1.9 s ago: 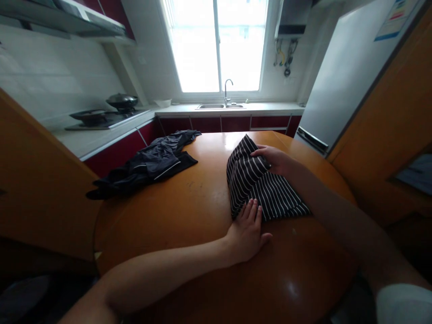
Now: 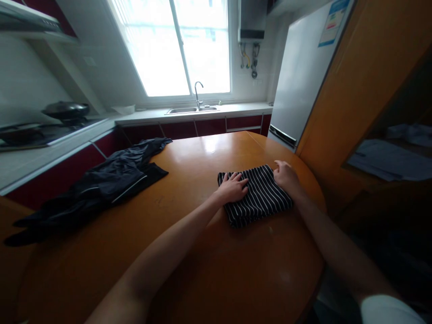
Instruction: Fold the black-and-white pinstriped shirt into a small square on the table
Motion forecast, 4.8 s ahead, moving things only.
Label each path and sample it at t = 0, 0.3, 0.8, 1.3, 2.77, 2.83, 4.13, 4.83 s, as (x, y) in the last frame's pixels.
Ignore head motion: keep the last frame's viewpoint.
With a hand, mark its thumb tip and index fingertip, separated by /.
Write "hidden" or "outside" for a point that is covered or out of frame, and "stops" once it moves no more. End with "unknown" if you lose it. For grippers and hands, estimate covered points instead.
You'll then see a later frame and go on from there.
black-and-white pinstriped shirt: (257, 195) (253, 198) (252, 195) (251, 191) (254, 193) (254, 193) (274, 161) (276, 155)
left hand: (249, 187)/(249, 179) (251, 186)/(249, 177) (257, 201)/(257, 188) (260, 210)/(259, 196) (227, 230)/(240, 220) (227, 226)/(239, 215) (261, 180)/(266, 170) (252, 168)/(253, 158)
right hand: (273, 171)/(271, 162) (253, 178)/(253, 170) unknown

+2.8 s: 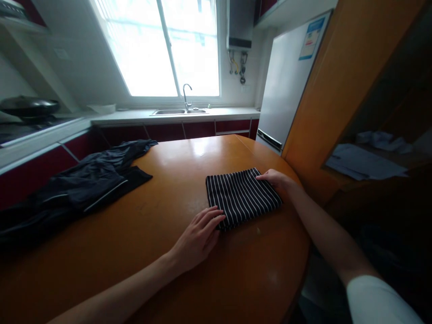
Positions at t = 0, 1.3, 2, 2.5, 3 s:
black-and-white pinstriped shirt: (243, 196) (261, 164) (263, 159) stops
left hand: (216, 231)/(228, 219) (249, 184)/(254, 173) (241, 172)/(242, 162) (235, 171)/(237, 164) (236, 170)/(237, 163)
right hand: (255, 179)/(261, 181) (270, 156)/(272, 158) (243, 171)/(245, 163) (250, 168)/(249, 160) (252, 160)/(252, 158)

